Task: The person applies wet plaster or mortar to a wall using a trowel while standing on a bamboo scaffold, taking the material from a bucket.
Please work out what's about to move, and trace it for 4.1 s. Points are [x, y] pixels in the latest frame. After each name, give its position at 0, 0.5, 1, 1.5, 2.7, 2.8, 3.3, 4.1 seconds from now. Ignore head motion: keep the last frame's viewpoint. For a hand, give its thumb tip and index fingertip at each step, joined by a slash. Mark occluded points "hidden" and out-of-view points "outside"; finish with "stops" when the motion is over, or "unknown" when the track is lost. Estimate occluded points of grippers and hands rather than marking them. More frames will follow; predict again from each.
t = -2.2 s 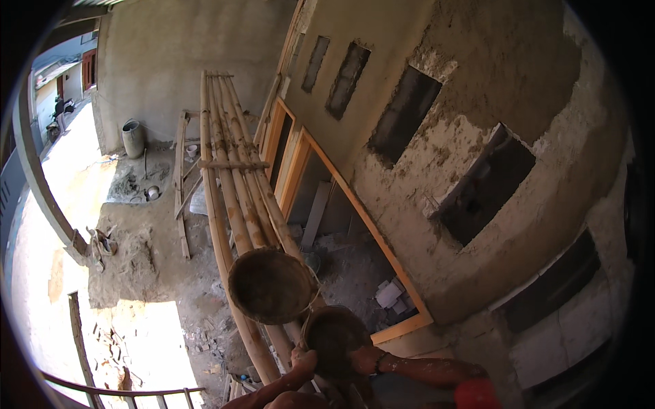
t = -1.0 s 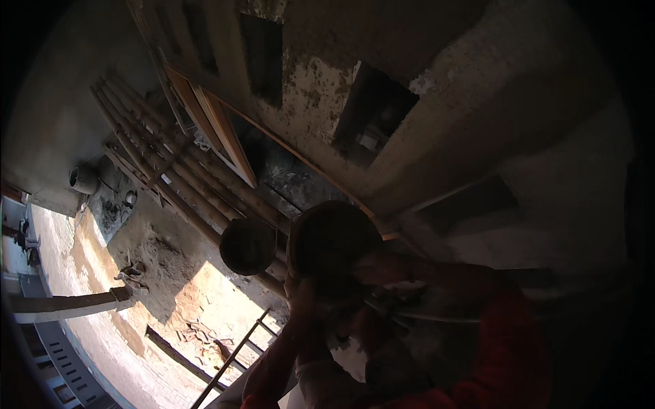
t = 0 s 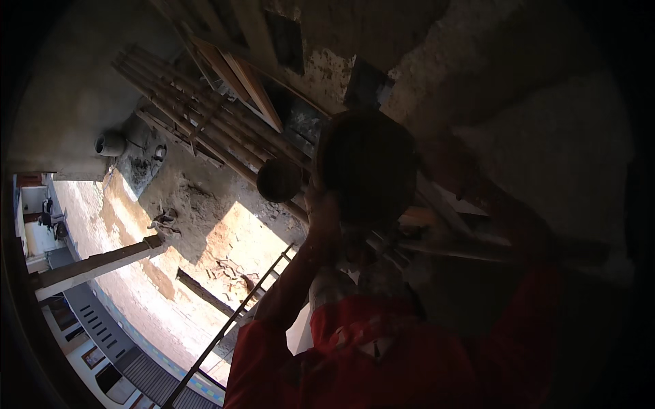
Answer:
dark mortar bucket: [364, 170] [353, 172] [333, 181] [338, 190] [358, 179] [351, 183] [389, 173] [369, 171]
plastering trowel: [362, 186] [363, 187] [355, 186] [481, 73] [394, 150] [476, 61] [408, 164] [406, 152]
left hand: [338, 190]/[334, 175] [324, 197]/[317, 173] [306, 207]/[301, 192] [309, 217]/[302, 192] [325, 210]/[314, 178] [320, 213]/[305, 181] [351, 203]/[334, 151] [333, 201]/[316, 160]
right hand: [424, 160]/[422, 152] [398, 206]/[393, 194] [416, 197]/[409, 175] [489, 125]/[488, 107] [482, 151]/[469, 134] [518, 86]/[513, 65] [461, 176]/[452, 159] [497, 178]/[486, 151]

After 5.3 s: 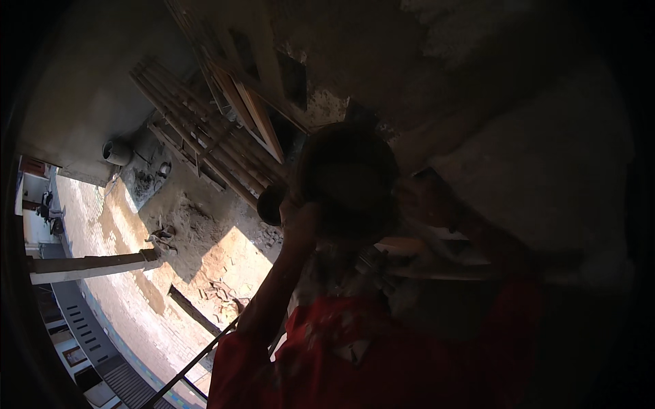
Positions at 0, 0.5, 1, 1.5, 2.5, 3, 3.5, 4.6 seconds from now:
dark mortar bucket: [346, 182] [347, 187] [369, 181] [359, 174] [360, 176] [374, 173] [344, 173] [361, 169]
plastering trowel: [356, 187] [465, 77] [398, 155] [366, 182] [399, 134] [377, 193] [398, 117] [366, 190]
left hand: [318, 204]/[313, 180] [316, 208]/[310, 178] [333, 198]/[329, 164] [328, 193]/[322, 169] [325, 195]/[319, 162] [337, 186]/[333, 157] [307, 195]/[302, 166] [328, 185]/[321, 154]
right hand: [404, 206]/[398, 192] [512, 103]/[516, 77] [437, 176]/[432, 165] [411, 201]/[405, 183] [455, 148]/[443, 130] [410, 208]/[402, 197] [484, 135]/[470, 108] [406, 203]/[399, 183]

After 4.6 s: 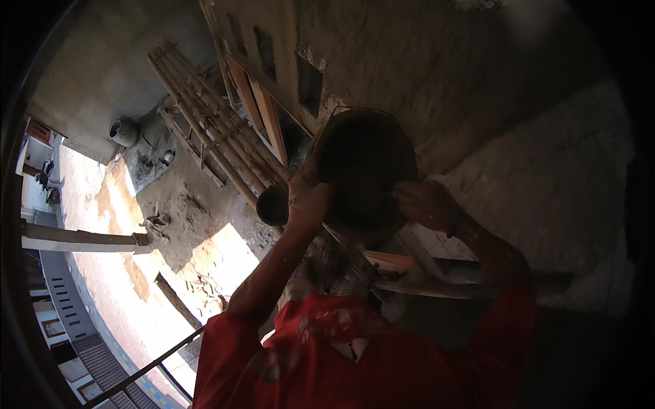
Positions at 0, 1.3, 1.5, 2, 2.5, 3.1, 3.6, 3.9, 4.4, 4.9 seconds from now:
dark mortar bucket: [363, 174] [367, 172] [374, 175] [379, 170] [367, 176] [396, 164] [377, 157] [343, 154] [333, 167] [390, 163]
plastering trowel: [365, 194] [400, 172] [383, 199] [407, 148] hidden [403, 172] [387, 150] [403, 58] outside [397, 173]
left hand: [332, 184]/[329, 156] [334, 177]/[332, 144] [344, 179]/[341, 146] [340, 179]/[338, 149] [332, 188]/[329, 161] [364, 167]/[362, 138] [337, 166]/[331, 133] [301, 172]/[295, 143] [294, 183]/[289, 156] [351, 168]/[349, 138]
right hand: [401, 211]/[397, 192] [434, 177]/[427, 167] [410, 207]/[403, 197] [472, 179]/[469, 150] unknown

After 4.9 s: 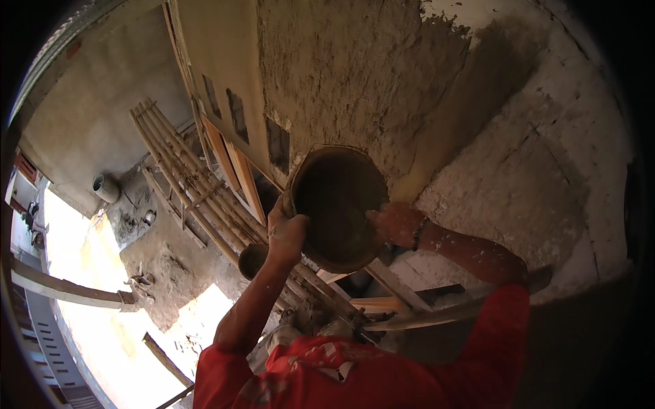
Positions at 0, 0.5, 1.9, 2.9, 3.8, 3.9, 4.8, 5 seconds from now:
dark mortar bucket: [338, 209] [340, 199] [335, 226] [285, 243] [321, 240] [319, 239] [283, 255] [288, 257]
plastering trowel: [350, 217] [364, 173] [338, 244] [370, 167] [330, 265] [325, 264] [353, 217] [379, 197]
left hand: [306, 217]/[303, 193] [301, 211]/[296, 186] [306, 236]/[300, 211] [259, 263]/[252, 240] [298, 254]/[291, 224] [295, 254]/[287, 226] [266, 272]/[260, 252] [269, 272]/[263, 254]
right hand: [382, 225]/[374, 218] [427, 187]/[424, 164] [369, 253]/[362, 241] [415, 171]/[420, 162] [347, 270]/[341, 259] [342, 272]/[336, 260] [378, 216]/[380, 210] [402, 190]/[407, 179]

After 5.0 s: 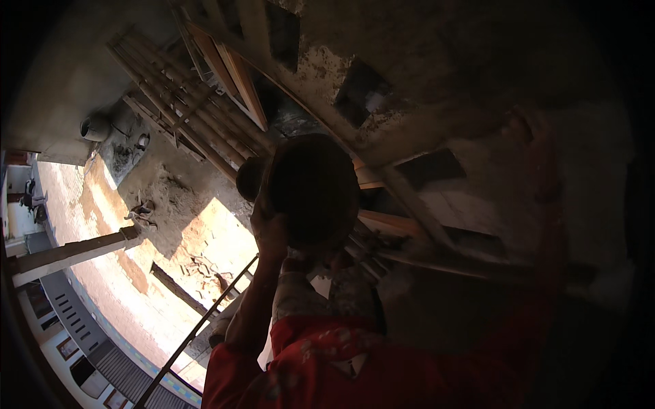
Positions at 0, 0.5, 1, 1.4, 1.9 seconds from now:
dark mortar bucket: [310, 192] [373, 177] [334, 162] [278, 171] [302, 170]
plastering trowel: [466, 123] [385, 197] [343, 165] [354, 105] [359, 135]
left hand: [282, 216]/[272, 187] [334, 197]/[328, 157] [298, 191]/[278, 153] [253, 202]/[236, 171] [273, 202]/[253, 164]
right hand: [506, 125]/[509, 111] [410, 196]/[408, 180] [403, 190]/[398, 174] [422, 121]/[412, 105] [418, 144]/[410, 120]

